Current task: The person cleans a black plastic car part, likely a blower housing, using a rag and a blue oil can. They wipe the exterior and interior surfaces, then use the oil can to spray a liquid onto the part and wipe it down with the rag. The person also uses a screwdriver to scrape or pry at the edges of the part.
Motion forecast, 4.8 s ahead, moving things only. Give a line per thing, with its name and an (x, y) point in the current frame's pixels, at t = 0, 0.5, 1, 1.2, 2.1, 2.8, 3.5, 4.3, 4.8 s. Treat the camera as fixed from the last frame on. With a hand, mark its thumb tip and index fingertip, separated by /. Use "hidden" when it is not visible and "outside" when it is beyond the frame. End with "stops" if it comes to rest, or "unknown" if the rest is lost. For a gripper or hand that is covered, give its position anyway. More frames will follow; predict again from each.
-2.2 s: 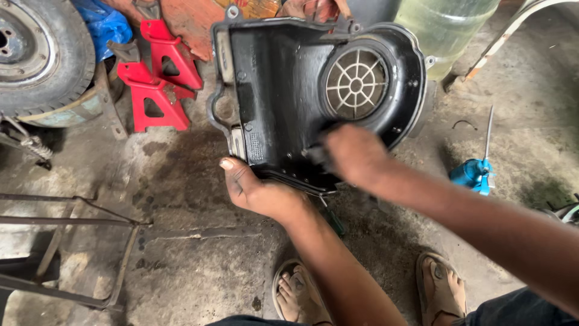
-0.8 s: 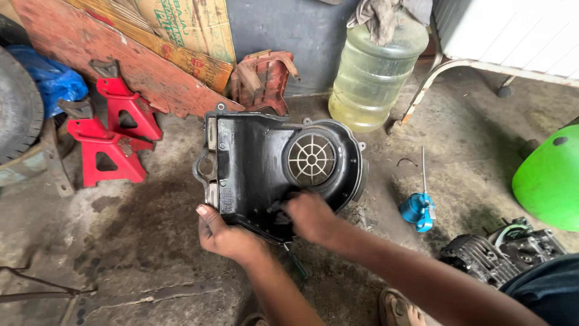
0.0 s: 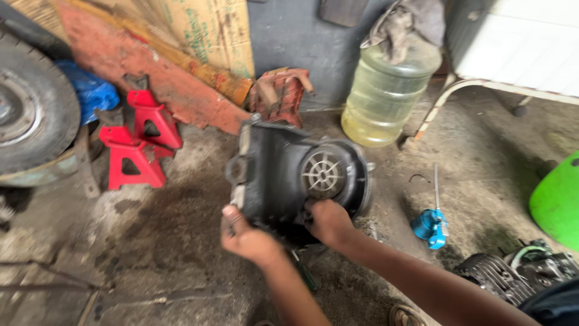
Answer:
black plastic blower housing: (297, 179) (293, 168) (278, 166) (271, 159) (277, 175) (288, 223) (293, 240) (320, 228) (316, 221)
dirty grey rag: (308, 213) (316, 205) (340, 182) (335, 180) (295, 243) (325, 201) (311, 223) (315, 206) (312, 204)
left hand: (226, 208)/(243, 202) (220, 197)/(241, 193) (207, 187)/(228, 198) (201, 184)/(221, 195) (240, 176)/(240, 195) (228, 185)/(228, 203) (240, 192)/(237, 206) (272, 179)/(270, 192) (264, 175)/(262, 191)
right hand: (310, 225)/(307, 210) (328, 217)/(319, 213) (345, 188)/(343, 179) (340, 184)/(339, 175) (290, 252)/(282, 240) (328, 205)/(323, 195) (324, 244)/(312, 236) (331, 222)/(321, 210) (330, 214)/(329, 208)

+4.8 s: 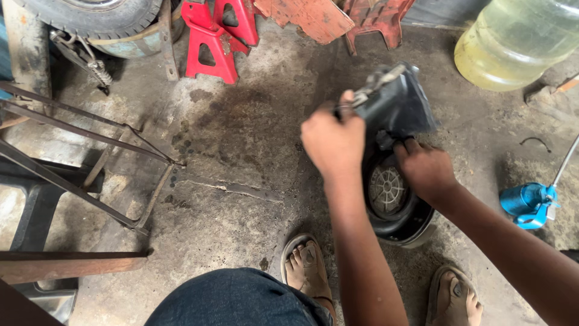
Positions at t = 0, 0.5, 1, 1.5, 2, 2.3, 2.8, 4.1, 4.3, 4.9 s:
black plastic blower housing: (396, 156) (376, 143) (341, 136) (361, 100) (354, 77) (314, 80) (319, 91) (331, 96) (334, 95) (333, 108)
dirty grey rag: (387, 141) (407, 144) (420, 130) (422, 118) (428, 106) (412, 117) (421, 120) (385, 165) (387, 162) (385, 171)
left hand: (350, 90)/(341, 109) (318, 91)/(311, 113) (269, 108)/(277, 133) (276, 99)/(289, 124) (260, 103)/(277, 125) (227, 119)/(248, 139) (243, 115)/(260, 132) (261, 107)/(274, 128) (265, 105)/(277, 131) (264, 101)/(272, 131)
right hand: (406, 157)/(405, 151) (405, 148)/(413, 130) (432, 113)/(428, 112) (410, 133)/(438, 109) (429, 113)/(438, 88) (439, 110)/(426, 102) (450, 97)/(439, 95) (400, 144)/(393, 144) (395, 146)/(390, 143) (397, 173)/(383, 170)

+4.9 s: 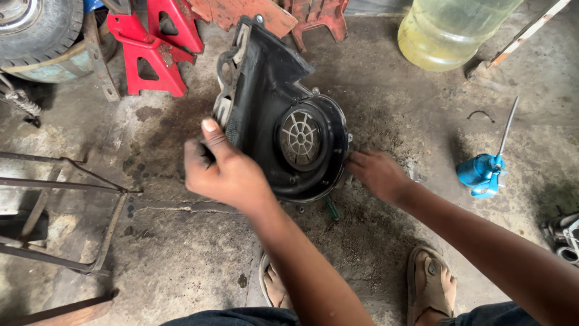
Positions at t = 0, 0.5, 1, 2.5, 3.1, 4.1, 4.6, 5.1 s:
black plastic blower housing: (280, 118) (258, 97) (247, 107) (295, 81) (322, 88) (330, 97) (317, 85) (320, 64)
dirty grey rag: (348, 168) (318, 211) (347, 167) (369, 131) (405, 110) (399, 138) (381, 143) (371, 138)
left hand: (203, 120)/(220, 150) (171, 136)/(196, 150) (177, 131)/(195, 150) (212, 112)/(234, 131) (245, 112)/(265, 120) (309, 126)/(278, 146) (331, 145)/(287, 132) (323, 136)/(276, 121)
right hand: (360, 167)/(346, 166) (317, 220)/(308, 220) (363, 152)/(360, 148) (375, 123)/(372, 117) (408, 87)/(407, 99) (416, 94)/(418, 102) (396, 105)/(398, 110) (379, 122)/(382, 111)

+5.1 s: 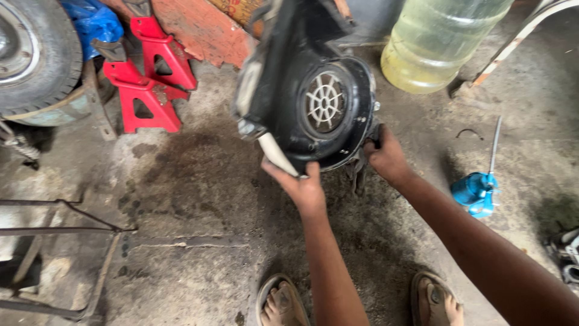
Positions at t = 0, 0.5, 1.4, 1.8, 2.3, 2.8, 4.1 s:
black plastic blower housing: (306, 91) (371, 84) (369, 87) (320, 118) (310, 134) (317, 136) (323, 178)
dirty grey rag: (362, 158) (390, 152) (384, 155) (398, 133) (369, 132) (351, 165) (420, 170)
left hand: (312, 162)/(265, 149) (363, 141)/(314, 117) (357, 142)/(316, 117) (292, 157)/(276, 148) (278, 165)/(274, 163) (284, 164)/(265, 155) (252, 223)/(228, 226)
right hand: (369, 142)/(371, 132) (397, 126)/(392, 126) (401, 114)/(394, 123) (401, 122)/(401, 131) (377, 135)/(379, 130) (350, 180)/(351, 173) (355, 214)/(361, 212)

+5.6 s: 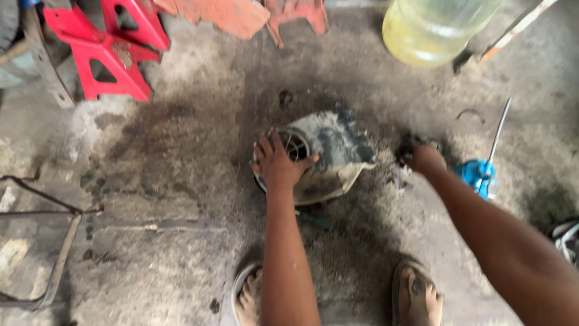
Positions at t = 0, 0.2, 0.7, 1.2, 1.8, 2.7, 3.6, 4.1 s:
black plastic blower housing: (317, 154) (315, 151) (295, 144) (295, 144) (290, 143) (294, 144) stops
dirty grey rag: (416, 149) (439, 151) (377, 252) stops
green-handled screwdriver: (312, 219) (312, 219) (312, 219) (325, 208) (335, 165) (330, 182) (326, 180) (325, 180)
left hand: (319, 158)/(272, 130) (314, 152)/(269, 134) (290, 142)/(241, 139) (260, 138)/(236, 149) (257, 138)/(239, 152) (260, 138)/(243, 154) (262, 135)/(242, 149) (263, 137)/(247, 152)
right hand: (406, 154)/(408, 148) (425, 160)/(437, 157) (388, 182)/(401, 176) (335, 223)/(336, 220) (335, 175)/(343, 189) (327, 177)/(337, 187) (326, 180)/(344, 186) (326, 173)/(343, 178)

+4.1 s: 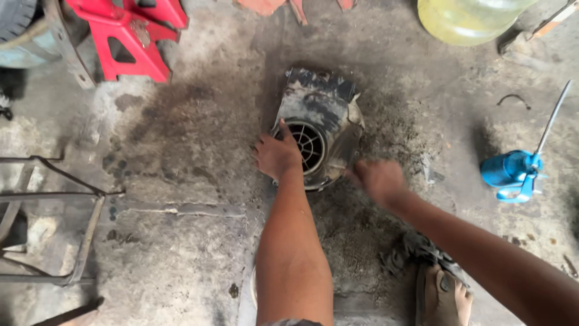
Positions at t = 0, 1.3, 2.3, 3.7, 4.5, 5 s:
green-handled screwdriver: (346, 170) (346, 155) (363, 147) (351, 151) (351, 150) (355, 140)
left hand: (282, 121)/(264, 137) (281, 123)/(260, 138) (280, 122)/(260, 135) (281, 121)/(261, 134) (280, 121)/(254, 130) (279, 123)/(250, 130)
right hand: (348, 162)/(365, 167) (353, 156)/(362, 164) (358, 152)/(370, 158) (348, 155)/(360, 157) (352, 151)/(361, 158) (352, 146)/(363, 153)

